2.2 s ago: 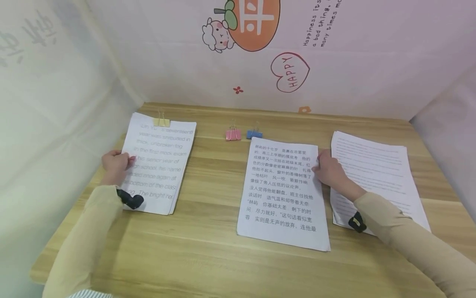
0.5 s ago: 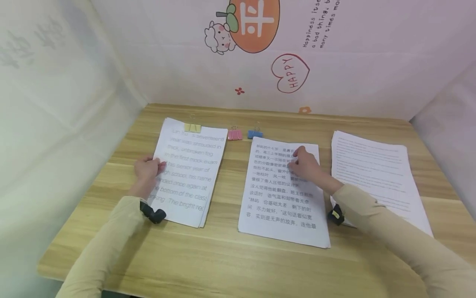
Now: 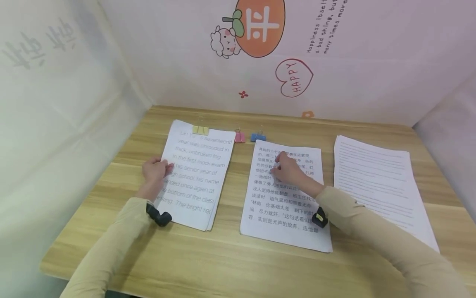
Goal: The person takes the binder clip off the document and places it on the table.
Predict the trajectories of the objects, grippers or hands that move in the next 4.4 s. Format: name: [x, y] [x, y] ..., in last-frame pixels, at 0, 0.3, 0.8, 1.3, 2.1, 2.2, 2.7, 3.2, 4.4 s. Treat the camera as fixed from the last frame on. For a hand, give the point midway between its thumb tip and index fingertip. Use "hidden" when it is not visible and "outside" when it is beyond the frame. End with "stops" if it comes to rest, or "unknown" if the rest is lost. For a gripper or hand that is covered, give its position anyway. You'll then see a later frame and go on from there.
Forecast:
white document with large English text: [194, 175] [198, 175] [201, 175] [204, 174] [206, 176] [206, 176] [203, 175] [203, 177] [201, 181]
yellow binder clip: [200, 130] [203, 130] [205, 130] [208, 129] [210, 131] [210, 131] [207, 129] [209, 130] [208, 135]
left hand: [170, 161] [172, 161] [175, 160] [178, 160] [180, 161] [181, 160] [178, 161] [183, 146] [206, 124]
right hand: [278, 166] [267, 167] [255, 168] [245, 167] [240, 166] [240, 166] [238, 162] [239, 164] [239, 167]

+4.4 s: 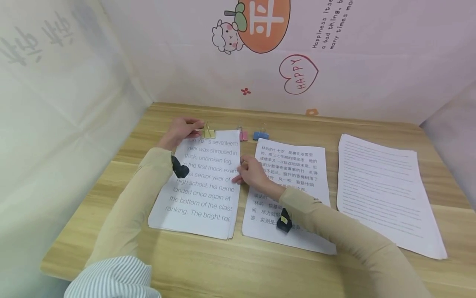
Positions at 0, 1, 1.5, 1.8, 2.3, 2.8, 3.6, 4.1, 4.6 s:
left hand: [207, 123] [213, 122] [211, 118] [212, 116] [212, 114] [213, 115] [217, 119] stops

